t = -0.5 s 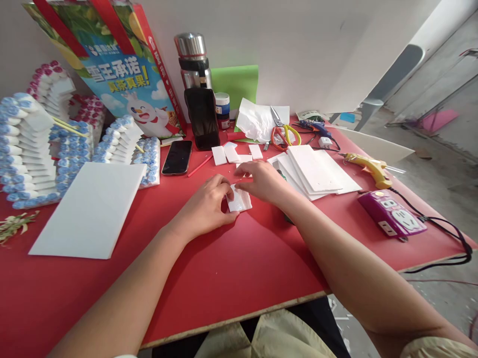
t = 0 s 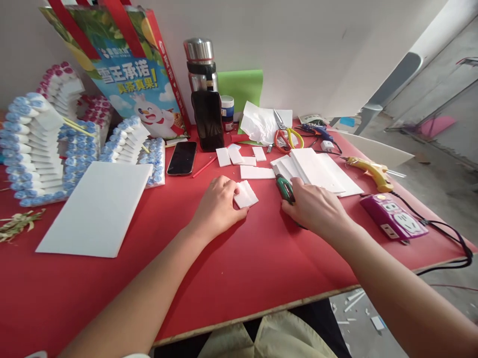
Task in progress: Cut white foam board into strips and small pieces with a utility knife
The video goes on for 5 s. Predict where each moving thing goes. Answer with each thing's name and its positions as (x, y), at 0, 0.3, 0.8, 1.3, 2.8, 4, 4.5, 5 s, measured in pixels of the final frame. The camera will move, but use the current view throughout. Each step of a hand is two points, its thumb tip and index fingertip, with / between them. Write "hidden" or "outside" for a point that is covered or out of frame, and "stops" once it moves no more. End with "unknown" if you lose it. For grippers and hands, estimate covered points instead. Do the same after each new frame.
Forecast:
green utility knife: (287, 193) (295, 195) (274, 184) (257, 171) (252, 174) (254, 174) (263, 173) (264, 190)
right hand: (286, 201)/(292, 195) (295, 209)/(301, 207) (273, 185)/(291, 200) (244, 187)/(250, 181) (245, 189)/(251, 180) (245, 188)/(251, 180) (261, 180)/(266, 182) (269, 193)/(272, 197)

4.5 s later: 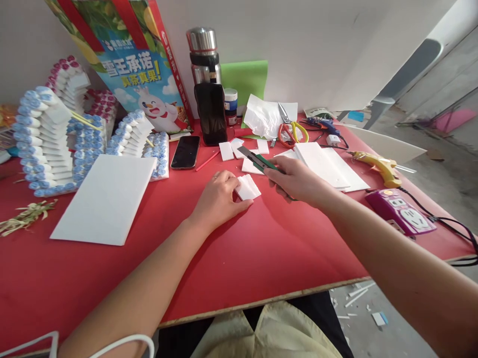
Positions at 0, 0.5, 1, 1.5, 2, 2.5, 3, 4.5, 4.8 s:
green utility knife: (264, 165) (266, 181) (262, 185) (276, 200) (304, 208) (261, 169) (267, 168) (268, 158) (257, 174)
small white foam rectangle: (243, 189) (243, 190) (244, 189) (243, 189) (241, 188) (244, 177) (245, 175) (205, 155) (210, 158)
wide white foam piece: (249, 187) (248, 188) (248, 188) (247, 188) (243, 188) (252, 171) (255, 168) (234, 161) (234, 161)
left hand: (251, 201)/(240, 195) (250, 199)/(240, 194) (250, 199)/(241, 193) (252, 198)/(242, 191) (248, 200)/(242, 180) (247, 193)/(239, 160) (248, 189)/(240, 161) (214, 161)/(197, 146) (219, 163)/(204, 149)
right hand: (263, 174)/(268, 176) (271, 186)/(273, 191) (273, 194)/(270, 196) (287, 213)/(285, 210) (308, 222)/(305, 217) (251, 169)/(257, 176) (257, 168)/(264, 176) (257, 163)/(260, 162) (251, 185)/(265, 181)

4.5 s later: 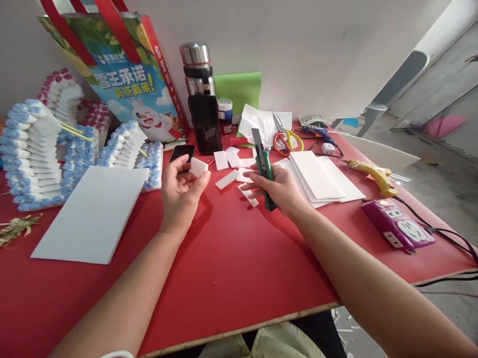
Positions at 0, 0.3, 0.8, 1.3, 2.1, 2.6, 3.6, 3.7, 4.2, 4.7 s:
green utility knife: (264, 169) (253, 185) (285, 159) (275, 170) (259, 182) (260, 185) stops
small white foam rectangle: (199, 167) (204, 170) (226, 185) (219, 177) (233, 185) (232, 183) (234, 184) stops
long white foam rectangle: (247, 176) (247, 176) (247, 176) (255, 181) (239, 178) (236, 186) (237, 191) stops
short white foam strip: (250, 197) (248, 192) (270, 197) (270, 197) hidden hidden hidden hidden hidden hidden
left hand: (207, 173)/(191, 158) (213, 176)/(198, 161) (232, 196)/(227, 171) (228, 191)/(215, 165) (243, 200)/(232, 169) (244, 199)/(228, 170) (228, 186)/(226, 168) (233, 191)/(229, 168) (243, 198)/(230, 170) (233, 190)/(229, 169)
right hand: (252, 175)/(255, 172) (247, 196)/(261, 191) (272, 177)/(282, 173) (265, 187)/(273, 178) (252, 199)/(261, 200) (247, 195)/(246, 190) (249, 192)/(257, 197) (249, 191)/(255, 195) (249, 191)/(256, 195) (251, 190)/(252, 193)

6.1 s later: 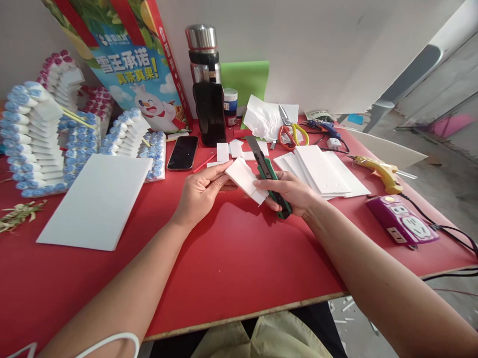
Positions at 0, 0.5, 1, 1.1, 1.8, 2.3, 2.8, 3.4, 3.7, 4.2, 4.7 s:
green utility knife: (270, 178) (267, 179) (267, 180) (265, 180) (270, 180) (269, 177) (262, 178) (262, 177) (273, 169) (251, 183) (251, 183)
small white foam rectangle: (243, 176) (241, 180) (238, 187) (240, 188) (246, 184) (246, 185) (242, 189) (239, 191) stops
long white foam rectangle: (248, 181) (247, 185) (245, 192) (246, 193) (254, 191) (252, 191) (248, 195) (245, 197) stops
left hand: (232, 177)/(235, 162) (227, 169)/(233, 169) (231, 172)/(230, 175) (232, 173)/(231, 174) (232, 177)/(240, 168) (237, 178)/(239, 167) (240, 186)/(234, 175) (237, 187)/(228, 175) (238, 186)/(231, 178) (239, 186)/(237, 181) (226, 189)/(229, 184)
right hand: (257, 184)/(265, 193) (254, 187)/(263, 195) (251, 186)/(252, 191) (251, 189)/(252, 191) (260, 190)/(264, 193) (256, 191)/(262, 189) (248, 199)/(257, 190) (248, 194)/(254, 188) (270, 180)/(272, 182) (244, 197)/(258, 192) (244, 198)/(256, 193)

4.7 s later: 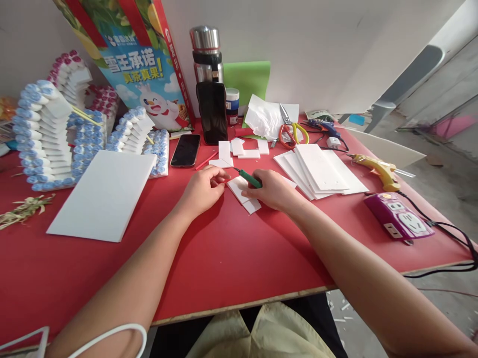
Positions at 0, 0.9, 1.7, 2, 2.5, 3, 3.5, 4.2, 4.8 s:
green utility knife: (252, 179) (251, 179) (251, 179) (251, 179) (250, 179) (255, 178) (264, 187) stops
left hand: (227, 185)/(230, 180) (231, 185)/(234, 185) (231, 183)/(233, 183) (230, 183)/(234, 184) (240, 192)/(243, 191) (246, 201)/(243, 198) (246, 201)/(239, 199) stops
right hand: (245, 193)/(257, 189) (246, 194)/(252, 189) (245, 193)/(252, 190) (245, 193)/(251, 189) (245, 193)/(255, 188) (249, 190)/(259, 186) (260, 195)/(256, 192) (256, 198)/(252, 192) (265, 203)/(263, 201)

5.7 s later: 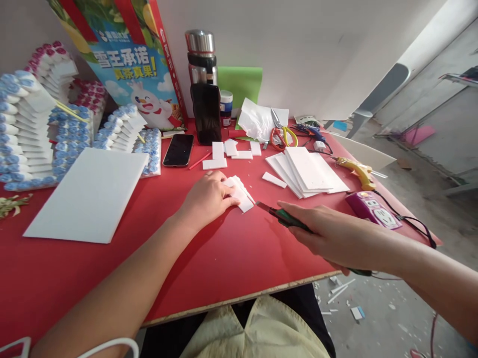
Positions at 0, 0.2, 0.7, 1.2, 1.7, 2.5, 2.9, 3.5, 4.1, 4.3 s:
green utility knife: (295, 223) (271, 198) (259, 186) (259, 173) (267, 187) (265, 187) (273, 196) (278, 175) (259, 164) (250, 171)
small white foam rectangle: (235, 189) (235, 188) (238, 190) (239, 186) (241, 186) (243, 187) (243, 187) (238, 183) (232, 179) (232, 179)
long white foam rectangle: (240, 195) (239, 194) (243, 193) (245, 185) (245, 183) (246, 184) (246, 185) (239, 184) (233, 180) (233, 180)
thin white foam sliver: (249, 196) (249, 196) (242, 181) (248, 166) (248, 166) (248, 166) (248, 166) (248, 166) (243, 170) (242, 173)
left hand: (239, 199)/(235, 198) (238, 201)/(234, 198) (234, 195)/(235, 197) (237, 192)/(237, 194) (238, 192)/(237, 201) (240, 191)/(240, 199) (243, 191)/(239, 200) (236, 186)/(236, 195) (229, 184)/(230, 190) (229, 183)/(228, 191)
right hand: (292, 229)/(288, 228) (264, 216)/(280, 210) (259, 204)/(262, 200) (260, 186)/(260, 182) (272, 193)/(266, 192) (275, 196)/(272, 199) (285, 204)/(277, 205) (280, 188)/(286, 185) (255, 180)/(261, 173) (245, 181)/(257, 179)

